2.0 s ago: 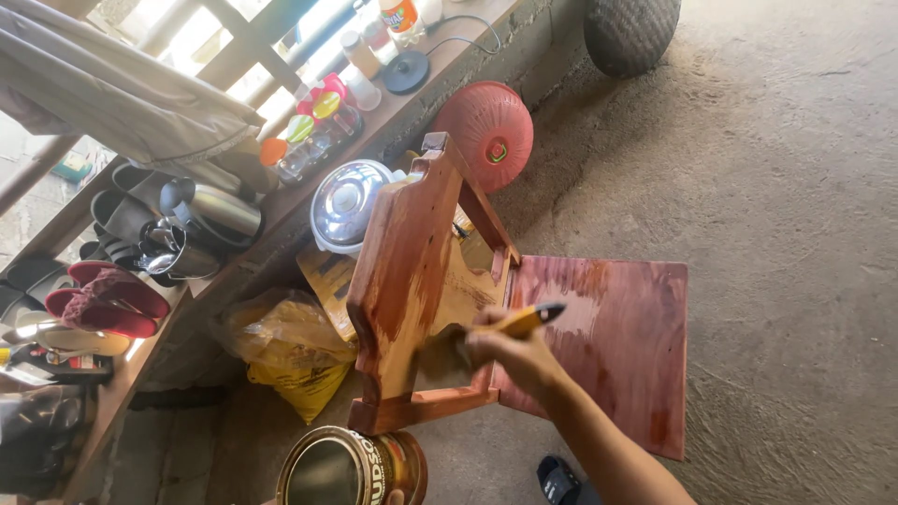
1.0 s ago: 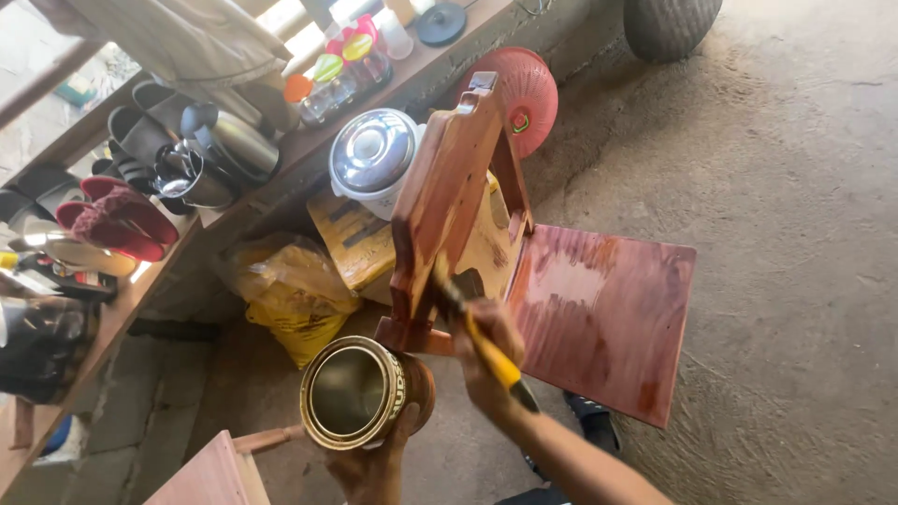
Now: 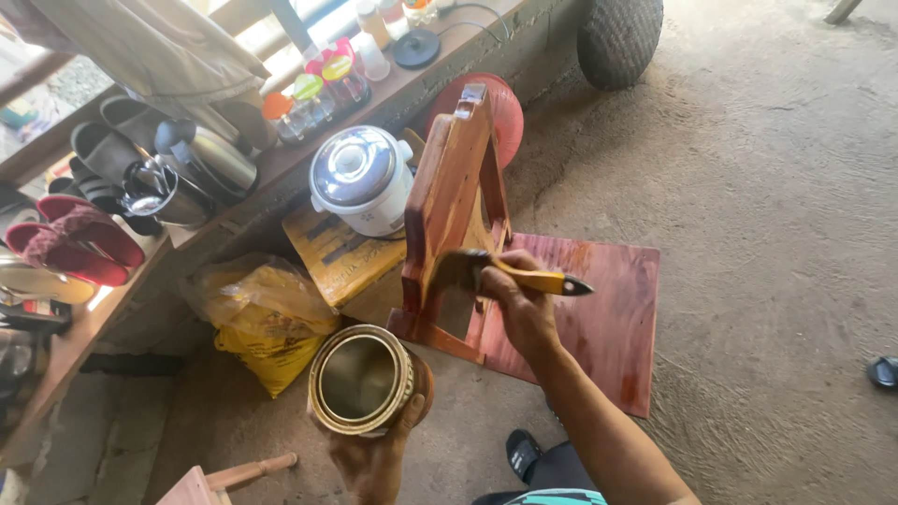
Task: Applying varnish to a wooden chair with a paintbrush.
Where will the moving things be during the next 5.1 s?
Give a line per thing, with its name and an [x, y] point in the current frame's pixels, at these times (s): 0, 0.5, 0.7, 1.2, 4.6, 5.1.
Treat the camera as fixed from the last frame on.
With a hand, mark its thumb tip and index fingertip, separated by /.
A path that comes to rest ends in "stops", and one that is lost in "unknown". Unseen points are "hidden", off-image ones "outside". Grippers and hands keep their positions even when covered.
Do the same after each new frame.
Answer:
yellow-handled paintbrush: [508, 276] [493, 311] [501, 241] [518, 201] [444, 123] [431, 207]
right hand: [483, 281]/[482, 277] [473, 314]/[475, 311] [481, 245]/[490, 238] [502, 205]/[504, 198] [430, 145]/[428, 133] [404, 225]/[404, 220]

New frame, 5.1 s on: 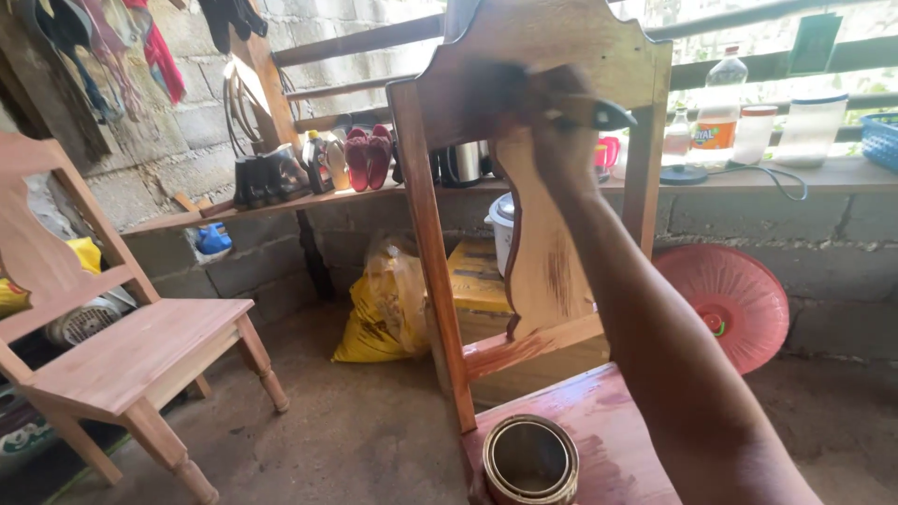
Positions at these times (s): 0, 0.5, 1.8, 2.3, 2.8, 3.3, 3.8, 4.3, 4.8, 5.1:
yellow-handled paintbrush: [554, 107] [568, 328] outside outside outside [661, 460] [678, 276] [599, 366] [579, 368] [578, 381]
right hand: [517, 94]/[522, 95] [562, 331]/[560, 321] outside outside outside [641, 469]/[639, 468] [648, 275]/[646, 275] [587, 369]/[577, 356] [579, 361]/[561, 349] [574, 395]/[569, 383]

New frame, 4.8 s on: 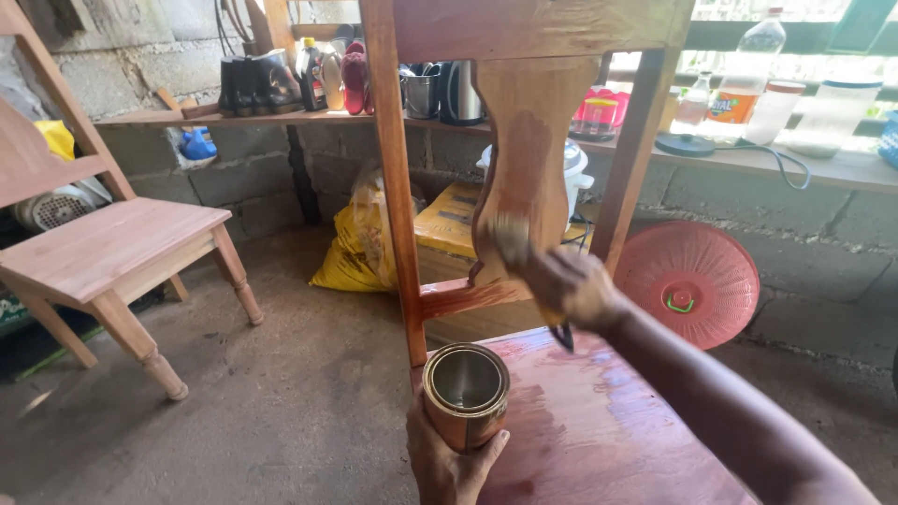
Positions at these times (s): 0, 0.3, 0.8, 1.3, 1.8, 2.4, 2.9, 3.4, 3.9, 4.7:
yellow-handled paintbrush: [533, 276] [531, 288] [549, 272] [546, 281] [527, 285] [524, 303] [523, 272] [586, 184] [547, 312] [553, 252]
right hand: [535, 271]/[520, 257] [525, 299]/[523, 288] [526, 286]/[523, 275] [524, 284]/[524, 269] [521, 290]/[521, 276] [512, 300]/[515, 291] [517, 258]/[520, 249] [553, 197]/[556, 183] [539, 319]/[538, 308] [538, 271]/[538, 261]

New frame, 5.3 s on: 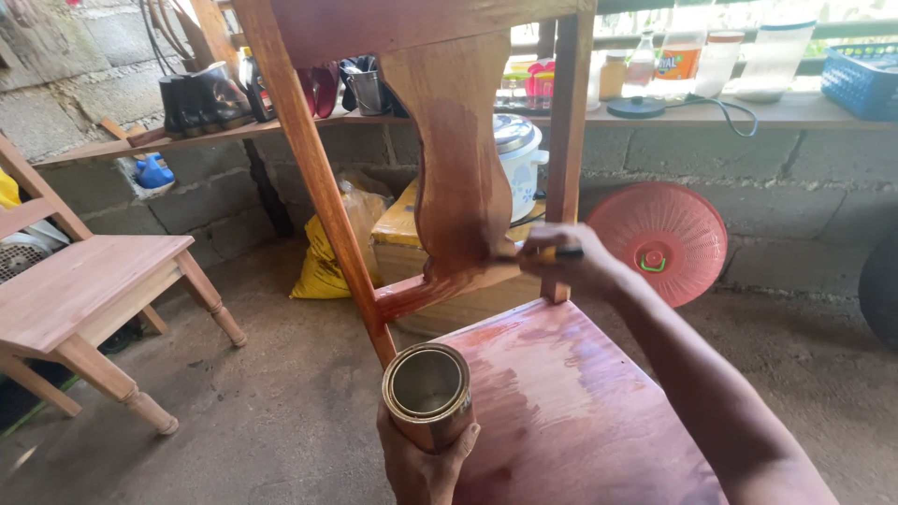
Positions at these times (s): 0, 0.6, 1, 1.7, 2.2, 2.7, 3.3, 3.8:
yellow-handled paintbrush: [530, 257] [540, 282] [531, 245] [524, 231] [488, 320] [474, 336] [478, 335] [516, 304]
open orange varnish can: [428, 396] [423, 397] [419, 405] [423, 399] [409, 400] [387, 400] stops
left hand: [477, 431]/[390, 390] [470, 431]/[386, 391] [466, 435]/[389, 390] [470, 433]/[385, 392] [459, 425]/[374, 402] [445, 415]/[355, 411] stops
right hand: [520, 269]/[522, 260] [532, 289]/[536, 280] [511, 247]/[515, 236] [506, 226]/[509, 215] [474, 322]/[482, 315] [462, 325]/[473, 321] [472, 318]/[481, 318] [499, 294]/[509, 297]

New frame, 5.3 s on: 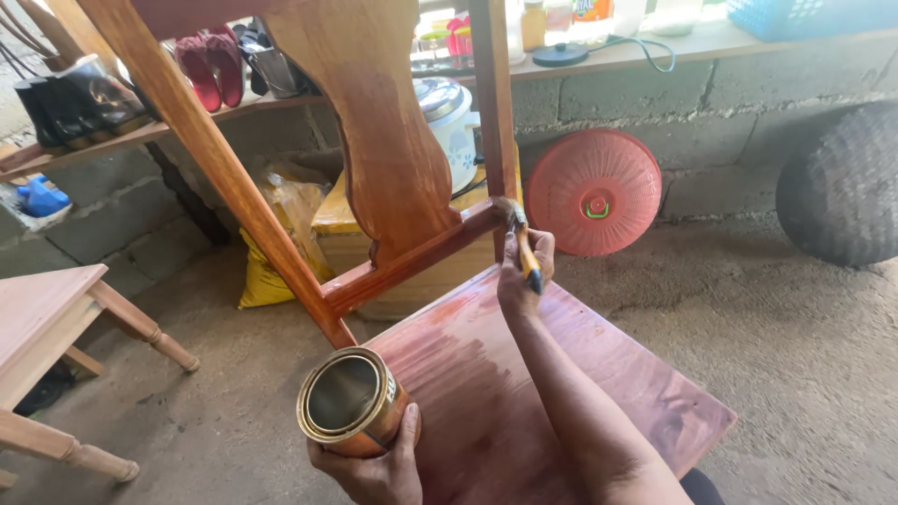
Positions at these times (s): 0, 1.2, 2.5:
yellow-handled paintbrush: [522, 244] [544, 240] [517, 280]
right hand: [509, 234]/[517, 238] [529, 230]/[535, 234] [516, 272]/[519, 264]

